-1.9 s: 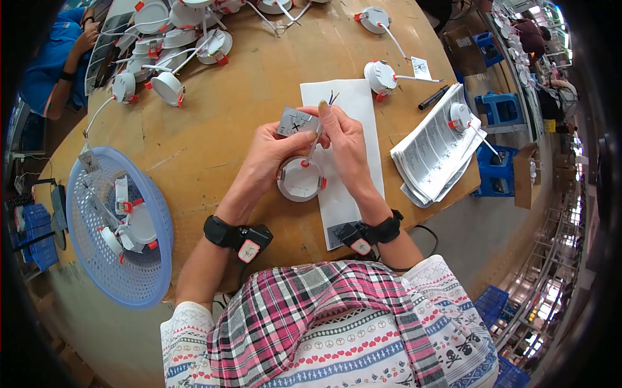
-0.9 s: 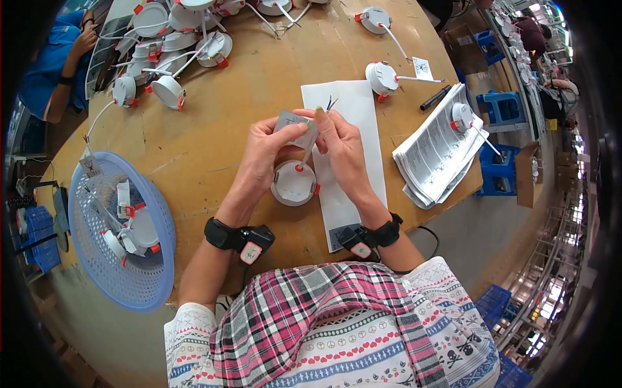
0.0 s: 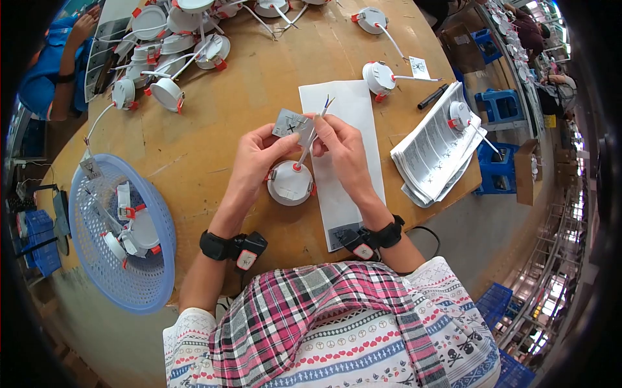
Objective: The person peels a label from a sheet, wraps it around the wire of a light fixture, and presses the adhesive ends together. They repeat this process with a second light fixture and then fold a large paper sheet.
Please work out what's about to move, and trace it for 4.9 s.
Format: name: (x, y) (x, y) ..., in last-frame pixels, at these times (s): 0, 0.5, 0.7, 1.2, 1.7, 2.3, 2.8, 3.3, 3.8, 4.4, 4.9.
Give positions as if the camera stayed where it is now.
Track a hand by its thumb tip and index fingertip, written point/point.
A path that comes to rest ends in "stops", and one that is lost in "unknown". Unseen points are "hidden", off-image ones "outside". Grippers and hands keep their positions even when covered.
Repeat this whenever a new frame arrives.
white round light fixture with wire: (290, 183) (292, 181) (299, 177) (273, 198) (268, 198) (264, 192) (258, 191) (249, 188) (251, 188) (272, 183) (287, 180)
silver printed label: (293, 126) (298, 123) (299, 121) (310, 137) (318, 146) (310, 140) (300, 135) (281, 125) (286, 125) (270, 114) (281, 130)
left hand: (293, 135)/(298, 131) (299, 142)/(298, 133) (310, 162)/(303, 153) (283, 164)/(286, 174) (275, 158)/(275, 172) (272, 155)/(263, 167) (269, 153)/(254, 167) (251, 148)/(238, 162) (254, 148)/(241, 162) (269, 145)/(279, 152) (284, 154)/(286, 141)
right hand: (317, 121)/(304, 126) (322, 115)/(309, 119) (326, 112)/(310, 118) (322, 121)/(304, 116) (306, 135)/(300, 135) (304, 138)/(295, 131) (297, 140)/(284, 131) (282, 137)/(271, 133) (286, 141)/(273, 134) (309, 129)/(298, 118) (299, 120)/(300, 131)

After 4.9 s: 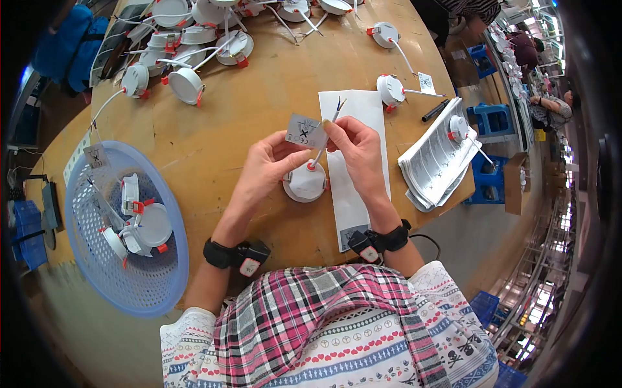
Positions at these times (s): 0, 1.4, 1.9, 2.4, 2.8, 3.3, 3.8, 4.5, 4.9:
white round light fixture with wire: (305, 181) (302, 181) (301, 173) (254, 143) (143, 194) stops
white round light fixture with wire: (385, 35) (385, 35) (385, 35) (385, 35) (385, 35) (385, 35) (385, 35) (360, 29) (292, 176)
silver printed label: (306, 132) (303, 133) (314, 119) (267, 75) hidden hidden hidden hidden hidden
left hand: (308, 155)/(308, 143) (295, 134)/(299, 140) (279, 123)/(292, 125) (267, 126)/(280, 119) (271, 127)/(280, 120) (289, 138)/(294, 133) (326, 161)/(329, 155) (288, 157)/(295, 148) (305, 181)/(289, 143)
right hand: (327, 124)/(325, 135) (320, 126)/(314, 128) (333, 114)/(325, 118) (303, 73)/(293, 70) (200, 169)/(207, 128) (387, 150)/(384, 144) (400, 142)/(399, 133) (374, 40)/(370, 32) (308, 151)/(302, 152)

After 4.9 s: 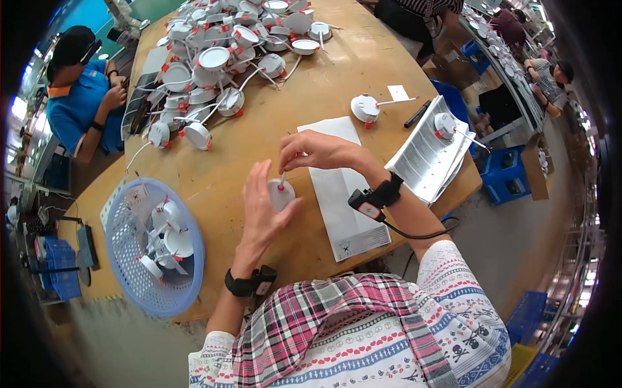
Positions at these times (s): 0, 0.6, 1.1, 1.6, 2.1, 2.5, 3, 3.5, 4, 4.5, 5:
white round light fixture with wire: (281, 194) (292, 201) (284, 194) (280, 200) stops
silver printed label: (361, 242) (361, 242) (361, 242) (361, 242) (361, 242) (349, 230) (336, 223) (325, 230) (326, 229) (328, 226) (328, 218)
white label backing sheet: (342, 189) (342, 189) (342, 189) (342, 189) (342, 189) (332, 173) (328, 164) (328, 160) (331, 159) (328, 161) (342, 177)
left hand: (292, 197)/(273, 168) (306, 213)/(293, 186) (303, 202)/(286, 180) (298, 217)/(294, 196) (329, 230)/(333, 228) (325, 213)/(325, 218) (318, 203)/(321, 200) (320, 206)/(319, 203) (319, 206)/(321, 194) (315, 206)/(313, 194) (332, 219)/(332, 194)
right hand: (288, 171)/(284, 173) (307, 122)/(291, 139) (303, 121)/(297, 130) (342, 141)/(332, 142) (359, 185)/(352, 180) (359, 193)/(355, 188) (335, 216)/(337, 210) (332, 218)/(336, 213) (332, 218)/(335, 212) (341, 223)/(342, 218) (452, 141)/(444, 132)

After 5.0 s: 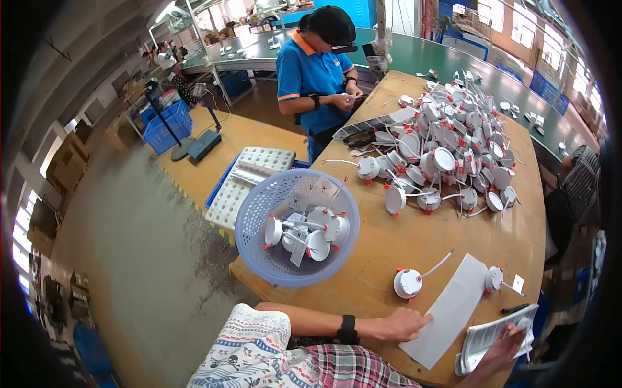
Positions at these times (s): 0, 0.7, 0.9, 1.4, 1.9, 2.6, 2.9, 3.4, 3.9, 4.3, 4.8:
white round light fixture with wire: (407, 283) (407, 283) (407, 283) (407, 283) (407, 283) (407, 283) (407, 283) (407, 283) (407, 283) (407, 283) (417, 294)
silver printed label: (429, 329) (441, 321) (430, 320) (438, 293) (432, 288) (434, 272) stops
left hand: (416, 330)/(432, 315) (428, 314)/(430, 268) (430, 315)/(430, 298) (430, 288)/(428, 278) (424, 277)/(414, 257) (432, 262)/(428, 265) (433, 259)/(429, 263) (433, 260)/(428, 265) stops
right hand: (520, 338)/(521, 329) (449, 308)/(456, 307) (437, 310)/(446, 303) (449, 303)/(446, 302) (445, 295)/(441, 296) (448, 277)/(454, 267) (447, 275)/(455, 265) (446, 276)/(455, 266) (447, 276)/(455, 267) (445, 277)/(455, 268) (452, 275)/(467, 266)

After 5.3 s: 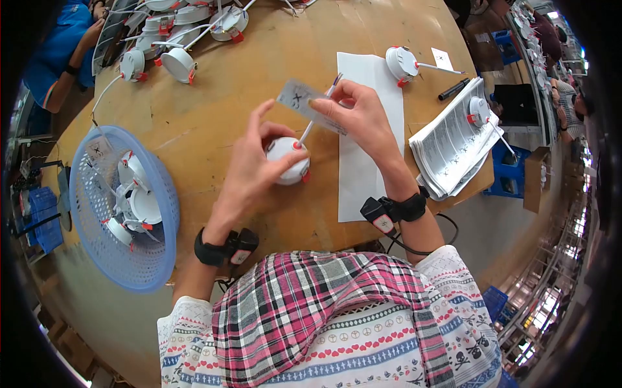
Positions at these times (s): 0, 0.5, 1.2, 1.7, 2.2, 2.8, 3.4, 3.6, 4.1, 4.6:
white round light fixture with wire: (289, 161) (293, 163) (292, 158) (290, 166) (295, 161) (299, 157) (297, 157) (298, 157) (299, 157) (305, 159)
silver printed label: (311, 106) (315, 108) (299, 105) (294, 123) (300, 114) (305, 105) (307, 105) (307, 106) (315, 105) (323, 103)
left hand: (304, 154)/(275, 107) (302, 165)/(276, 114) (265, 114)/(272, 100) (315, 105)/(335, 103) (304, 100)/(306, 103) (290, 100)/(295, 99) (289, 100)/(293, 100) (291, 101)/(295, 102) (299, 102)/(303, 102) (310, 106)/(308, 103)
right hand: (316, 105)/(328, 107) (322, 99)/(330, 102) (320, 109)/(327, 101) (313, 129)/(317, 117) (321, 124)/(328, 114) (331, 108)/(330, 98) (328, 107)/(336, 96) (330, 107)/(338, 96) (334, 102)/(341, 90) (339, 111)/(355, 115)

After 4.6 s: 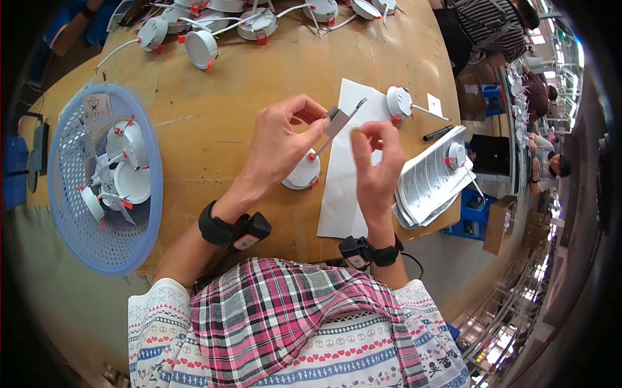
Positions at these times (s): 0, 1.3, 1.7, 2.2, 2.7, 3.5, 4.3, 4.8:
silver printed label: (336, 122) (321, 121) (321, 121) (319, 122) (319, 122) (316, 121) (320, 126) (320, 129)
left hand: (325, 122)/(322, 119) (304, 113)/(307, 114) (307, 113)/(308, 114) (308, 115)/(310, 116) (308, 113)/(310, 116) (302, 115)/(305, 114) (305, 119)/(307, 119) (303, 121)/(307, 124)
right hand: (350, 133)/(361, 140) (350, 118)/(343, 116) (348, 116)/(344, 114) (343, 117)/(340, 116) (342, 117)/(339, 118) (338, 116)/(338, 116) (341, 124)/(344, 119) (341, 131)/(344, 124)

